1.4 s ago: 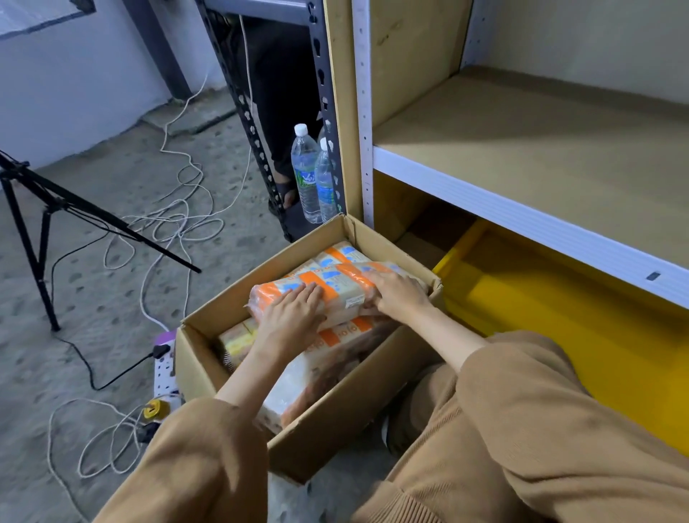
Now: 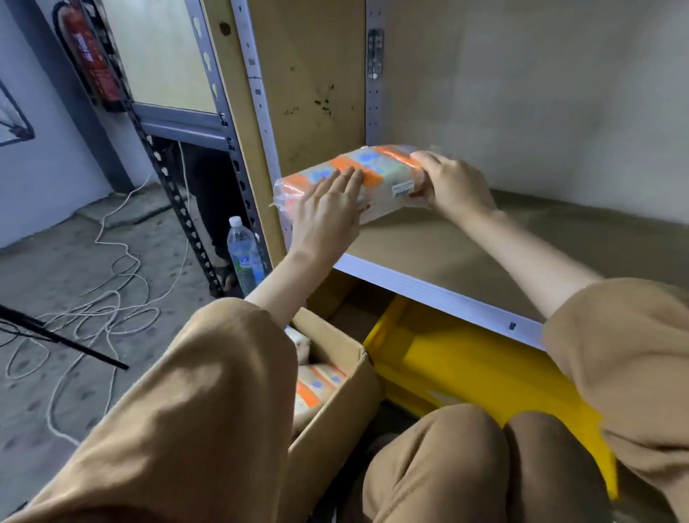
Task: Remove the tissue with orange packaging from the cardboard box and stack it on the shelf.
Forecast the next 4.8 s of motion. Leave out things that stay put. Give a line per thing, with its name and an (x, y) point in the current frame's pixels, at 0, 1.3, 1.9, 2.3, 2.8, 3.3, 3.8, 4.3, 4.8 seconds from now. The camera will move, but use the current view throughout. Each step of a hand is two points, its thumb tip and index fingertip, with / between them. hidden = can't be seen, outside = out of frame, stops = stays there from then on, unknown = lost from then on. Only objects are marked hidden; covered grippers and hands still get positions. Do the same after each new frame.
white tissue pack with orange stripes: (314, 390) (314, 390) (314, 390) (314, 390) (276, 398) (255, 412) (256, 409) (249, 315) (405, 200)
left hand: (360, 198)/(353, 160) (367, 196)/(348, 170) (345, 236)/(340, 222) (301, 375)/(300, 356) (273, 420)/(270, 389) (253, 444)/(226, 401) (254, 430)/(240, 389) (221, 382)/(213, 334) (384, 222)/(383, 178)
right hand: (419, 183)/(415, 149) (397, 243)/(408, 233) (388, 264)/(391, 262) (316, 364)/(313, 351) (304, 404)/(304, 386) (285, 428)/(274, 375) (290, 401)/(274, 375) (284, 327)/(267, 288) (439, 219)/(432, 173)

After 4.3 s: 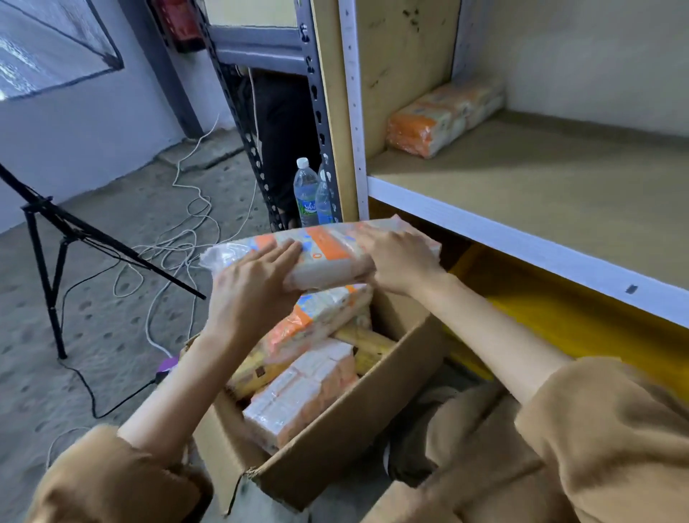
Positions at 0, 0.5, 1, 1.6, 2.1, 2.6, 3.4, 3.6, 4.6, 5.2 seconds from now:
white tissue pack with orange stripes: (321, 254) (499, 136) (513, 181) (504, 138) (462, 37) (448, 82) stops
orange-ended tissue pack: (315, 318) (315, 318) (315, 318) (315, 318) (315, 318) (315, 318) (315, 318) (315, 318) (312, 302) (314, 303)
left hand: (301, 312)/(294, 265) (488, 153)/(493, 97) (515, 209)/(505, 147) (509, 136)/(484, 128) (463, 30)/(442, 32) (455, 93)/(437, 78) (438, 147)/(434, 136) (397, 212)/(395, 208) (317, 333)/(293, 299) (312, 326)/(299, 298)
right hand: (363, 266)/(346, 225) (557, 153)/(556, 93) (562, 193)/(575, 139) (505, 198)/(518, 182) (478, 179)/(493, 169) (480, 179)/(493, 172) (469, 195)/(472, 198) (431, 221)/(428, 210) (346, 308)/(329, 281) (342, 302)/(324, 280)

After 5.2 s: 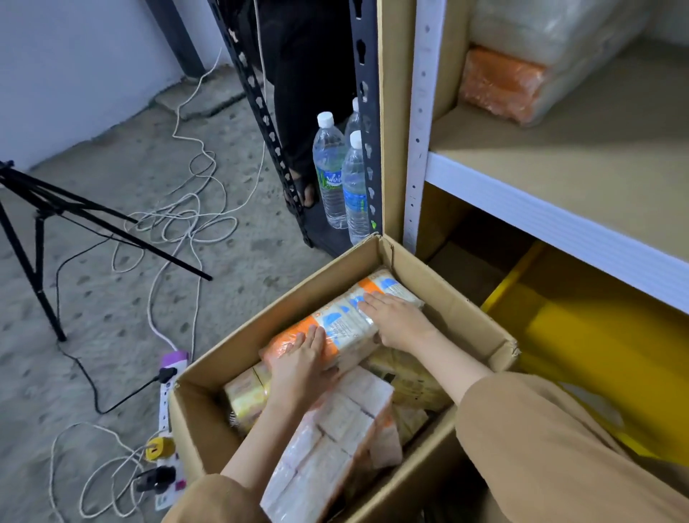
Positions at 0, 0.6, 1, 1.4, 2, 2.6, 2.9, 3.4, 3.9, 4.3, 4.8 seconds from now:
orange-ended tissue pack: (340, 324) (325, 270) (500, 160) (659, 197) (643, 178) (658, 152) (617, 37) outside outside outside outside
left hand: (338, 358)/(322, 316) (327, 385)/(299, 323) (596, 277)/(603, 118) outside outside outside outside outside outside outside outside
right hand: (377, 323)/(354, 291) (408, 313)/(378, 261) outside outside outside outside (677, 205)/outside (632, 159)/(647, 135) (630, 161)/(645, 136) (629, 162)/(644, 137) (645, 158)/(646, 145)

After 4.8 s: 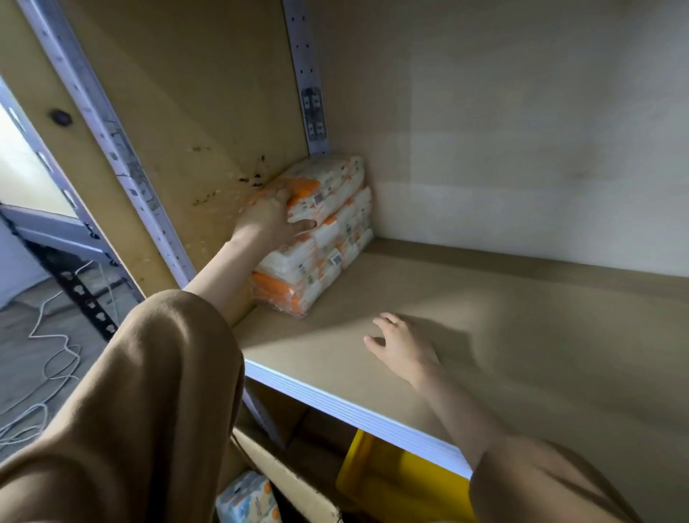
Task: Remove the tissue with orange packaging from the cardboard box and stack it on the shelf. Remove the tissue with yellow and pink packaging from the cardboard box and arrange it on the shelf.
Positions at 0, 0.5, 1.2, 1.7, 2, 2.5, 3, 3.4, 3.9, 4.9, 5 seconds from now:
yellow pocket tissue pack: outside outside outside outside outside outside outside outside outside (411, 344) (418, 344)
left hand: (313, 223)/(290, 191) (234, 426)/(238, 390) outside outside outside outside outside outside outside (430, 387)/(410, 307) (439, 386)/(420, 309)
right hand: (366, 334)/(373, 318) (305, 448)/(305, 422) outside outside outside outside outside outside outside outside outside

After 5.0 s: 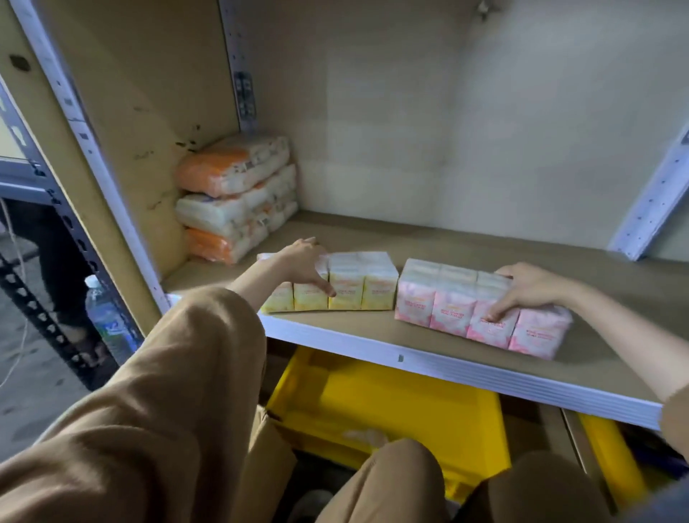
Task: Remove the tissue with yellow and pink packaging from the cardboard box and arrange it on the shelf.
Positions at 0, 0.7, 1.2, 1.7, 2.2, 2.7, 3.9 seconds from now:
yellow pocket tissue pack: (328, 281) (325, 275) (332, 229) (329, 208) (329, 207) (314, 211) (314, 211)
pink pocket tissue pack: (481, 307) (476, 302) (440, 247) (420, 218) (420, 216) (426, 219) (426, 219)
left hand: (337, 295)/(327, 249) (324, 288)/(324, 255) (325, 242)/(327, 212) (325, 218)/(326, 192) (326, 217)/(327, 191) (312, 250)/(315, 237) outside
right hand: (484, 322)/(492, 302) (455, 313)/(459, 277) (438, 253)/(432, 232) (416, 226)/(413, 207) (412, 227)/(415, 204) (367, 256)/(365, 248) (188, 479)/(186, 460)

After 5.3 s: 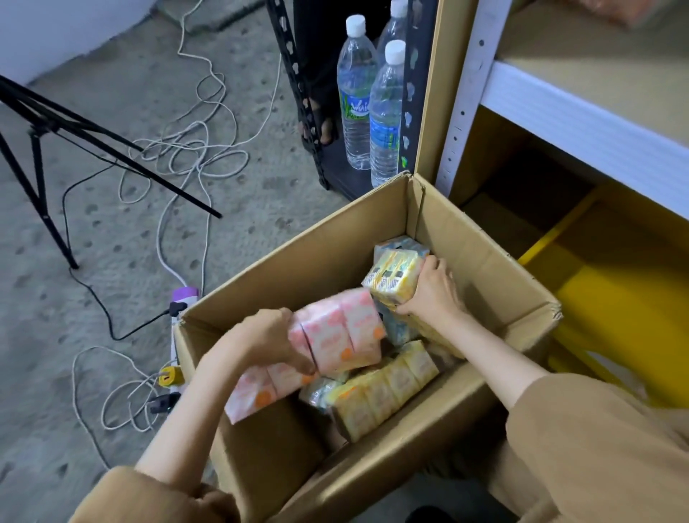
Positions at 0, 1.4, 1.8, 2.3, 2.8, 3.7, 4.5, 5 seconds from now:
yellow pocket tissue pack: (415, 297) (426, 315) (503, 235) hidden hidden outside outside outside
pink pocket tissue pack with orange dots: (305, 350) (291, 317) (234, 243) outside outside outside outside outside
left hand: (313, 371)/(292, 326) (314, 323)/(282, 292) (265, 280)/(211, 161) unknown
right hand: (394, 310)/(426, 261) (414, 333)/(405, 264) (504, 248)/(485, 136) unknown

